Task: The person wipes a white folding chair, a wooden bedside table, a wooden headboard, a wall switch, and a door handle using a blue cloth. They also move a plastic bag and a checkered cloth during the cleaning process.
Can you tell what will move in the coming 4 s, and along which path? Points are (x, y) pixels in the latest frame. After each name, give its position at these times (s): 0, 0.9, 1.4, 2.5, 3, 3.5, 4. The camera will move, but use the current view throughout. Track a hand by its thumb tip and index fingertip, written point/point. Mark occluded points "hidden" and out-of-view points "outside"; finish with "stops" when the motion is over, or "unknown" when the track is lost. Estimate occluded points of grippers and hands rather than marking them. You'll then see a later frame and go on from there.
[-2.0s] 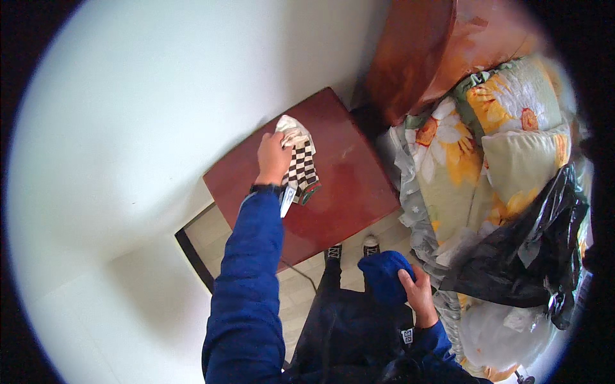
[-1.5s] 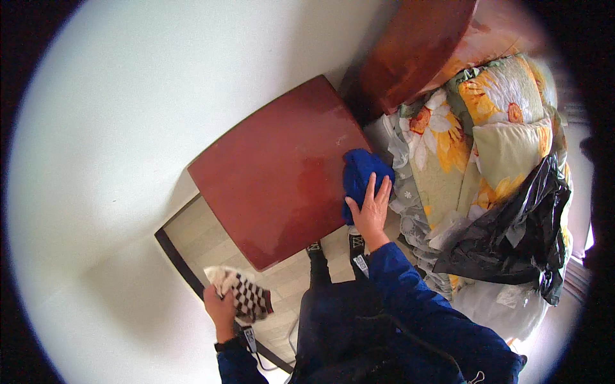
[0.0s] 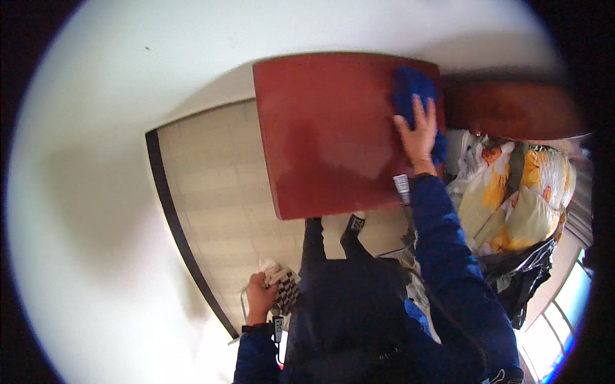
blue cleaning cloth: (416, 104) (293, 89) (273, 196) (279, 208) (421, 169) (286, 218) (386, 112)
left hand: (275, 285)/(266, 278) (280, 290)/(272, 287) (281, 289)/(274, 286) (269, 291)/(262, 287) (272, 288)/(265, 284) (264, 289)/(256, 288) (269, 289)/(263, 286)
right hand: (397, 116)/(415, 96) (296, 107)/(294, 85) (303, 196)/(288, 188) (265, 223)/(252, 215) (433, 178)/(439, 164) (276, 235)/(264, 225) (403, 104)/(395, 87)

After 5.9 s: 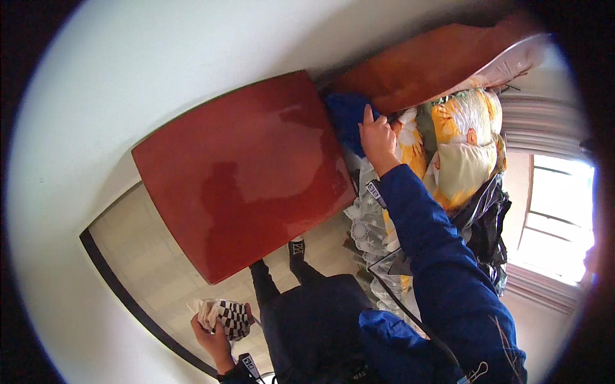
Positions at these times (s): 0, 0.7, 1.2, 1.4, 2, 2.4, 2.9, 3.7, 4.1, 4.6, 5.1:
blue cleaning cloth: (350, 119) (405, 134) (329, 178) (326, 254) (429, 265) (502, 203) (538, 98) (538, 114) (559, 172) (570, 174) (541, 97)
checkered cloth and white packet bundle: (225, 318) (223, 318) (251, 321) (252, 301) (248, 189) (279, 196) stops
left hand: (218, 320)/(202, 311) (215, 319)/(199, 308) (233, 320)/(214, 303) (229, 293)/(201, 271) (204, 185)/(172, 166) (186, 149)/(195, 170) (457, 30)/outside (481, 32)/outside (497, 40)/outside (490, 41)/outside (476, 32)/(459, 7)
right hand: (363, 125)/(367, 108) (403, 128)/(415, 118) (331, 195)/(311, 184) (354, 260)/(341, 238) (441, 275)/(443, 249) (515, 198)/(515, 185) (548, 101)/(546, 99) (552, 113)/(550, 108) (579, 169)/(575, 160) (584, 179)/(581, 171) (553, 100)/(552, 100)

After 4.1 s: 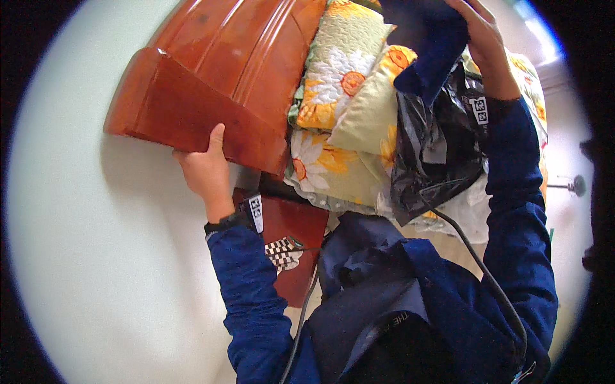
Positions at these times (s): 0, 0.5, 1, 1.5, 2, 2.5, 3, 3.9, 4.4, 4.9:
blue cleaning cloth: (428, 40) (445, 19) outside hidden hidden outside (184, 40) (151, 228) outside (233, 86)
left hand: (221, 124)/(183, 141) (225, 122)/(189, 139) (217, 147)/(198, 146) (211, 83)/(198, 89) (225, 94)/(204, 101) (231, 140)/(199, 145) (236, 126)/(204, 143) (230, 142)/(204, 143) (231, 135)/(193, 139) (233, 150)/(198, 145)

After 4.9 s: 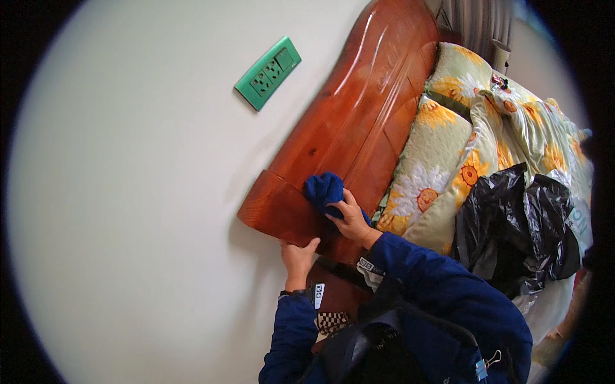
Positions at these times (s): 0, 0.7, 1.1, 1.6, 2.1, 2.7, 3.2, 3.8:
blue cleaning cloth: (327, 194) (331, 196) (389, 92) (381, 134) (317, 179) (400, 42) (373, 111) (294, 224)
left hand: (317, 239)/(292, 227) (314, 241)/(292, 229) (309, 250)/(290, 238) (309, 248)/(292, 236) (308, 245)/(293, 232) (308, 250)/(287, 238) (306, 253)/(290, 240) (321, 296)/(317, 288)
right hand: (327, 215)/(325, 202) (326, 213)/(332, 196) (380, 100)/(389, 90) (364, 139)/(379, 127) (314, 197)/(319, 181) (394, 45)/(398, 41) (360, 124)/(366, 113) (299, 243)/(289, 238)

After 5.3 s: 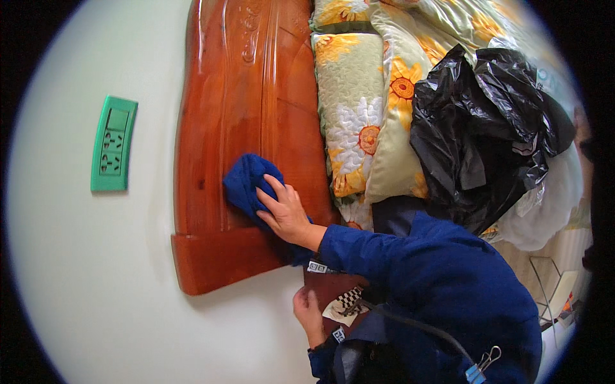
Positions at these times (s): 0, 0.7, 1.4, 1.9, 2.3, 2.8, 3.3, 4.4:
blue cleaning cloth: (254, 188) (315, 93) (331, 216) (251, 141) (246, 7) (253, 43) outside (294, 4)
left hand: (312, 293)/(302, 288) (176, 275)/(155, 277) (189, 241)/(175, 235) (193, 254)/(178, 250) (209, 137)/(175, 117) (218, 100)/(185, 105) (222, 107)/(190, 117) (214, 123)/(175, 130)
right hand: (265, 215)/(264, 193) (310, 95)/(310, 91) (311, 190)/(318, 182) (234, 170)/(233, 148) (233, 22)/(236, 15) (247, 56)/(242, 44) outside (280, 9)/(285, 6)

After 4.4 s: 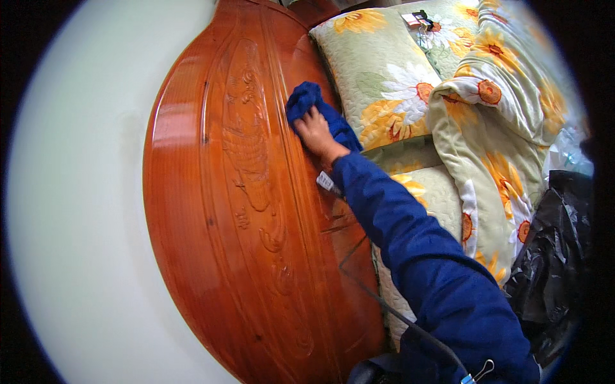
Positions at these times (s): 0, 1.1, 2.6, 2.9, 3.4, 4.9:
blue cleaning cloth: (313, 113) (246, 71) (355, 373) outside outside outside
right hand: (295, 130)/(300, 116) (227, 96)/(223, 86) outside outside outside outside

